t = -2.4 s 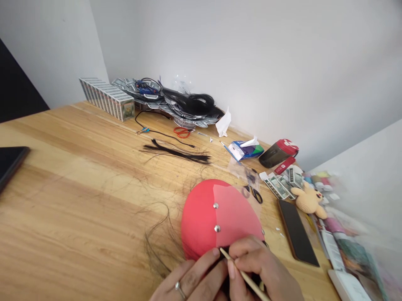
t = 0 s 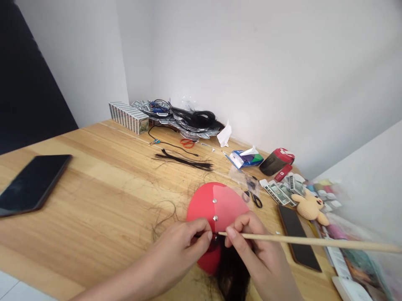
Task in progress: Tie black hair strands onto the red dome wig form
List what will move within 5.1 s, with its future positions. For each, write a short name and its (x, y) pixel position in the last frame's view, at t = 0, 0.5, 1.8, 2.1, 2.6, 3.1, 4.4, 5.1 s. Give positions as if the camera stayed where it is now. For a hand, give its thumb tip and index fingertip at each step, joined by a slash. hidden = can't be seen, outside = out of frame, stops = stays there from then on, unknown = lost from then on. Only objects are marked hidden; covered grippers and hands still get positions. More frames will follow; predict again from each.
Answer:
wooden-handled hair hook: (295, 240) (294, 236) (290, 228) (286, 225) (290, 236) (291, 240) (292, 244) (293, 240)
left hand: (210, 233)/(202, 249) (211, 233)/(207, 248) (202, 239)/(203, 251) (192, 255)/(203, 263) (193, 255)/(205, 267) (196, 254)/(214, 261) (200, 253)/(211, 262) (183, 249)/(190, 270)

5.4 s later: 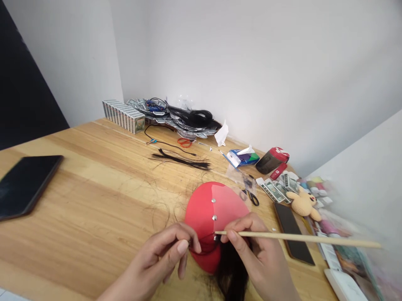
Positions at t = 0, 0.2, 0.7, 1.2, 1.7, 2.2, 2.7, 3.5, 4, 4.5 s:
wooden-handled hair hook: (290, 237) (289, 235) (288, 236) (284, 231) (272, 215) (272, 211) (272, 211) (282, 225) (285, 230) (283, 230)
left hand: (188, 240)/(197, 254) (189, 236)/(198, 252) (189, 239)/(197, 255) (188, 236)/(194, 254) (189, 235)/(194, 253) (193, 239)/(194, 259) (192, 240)/(192, 261) (192, 240)/(195, 260) (191, 245)/(196, 265) (188, 239)/(195, 258)
right hand: (230, 229)/(228, 239) (229, 228)/(227, 237) (228, 226)/(225, 236) (226, 224)/(225, 236) (226, 217)/(228, 238) (226, 214)/(233, 239) (225, 215)/(232, 239) (227, 220)/(230, 239) (229, 225)/(229, 234) (228, 226)/(227, 238)

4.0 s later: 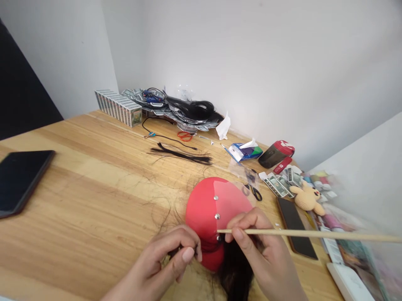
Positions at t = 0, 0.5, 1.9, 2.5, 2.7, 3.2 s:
wooden-handled hair hook: (298, 233) (296, 232) (288, 221) (278, 210) (281, 210) (284, 213)
left hand: (193, 248)/(198, 268) (190, 242)/(198, 261) (190, 240)/(196, 257) (193, 242)/(198, 259) (195, 243)/(201, 259) (196, 245)/(200, 261)
right hand: (234, 226)/(234, 236) (233, 226)/(232, 239) (234, 222)/(233, 240) (230, 211)/(238, 239) (232, 211)/(238, 239) (236, 210)/(242, 238)

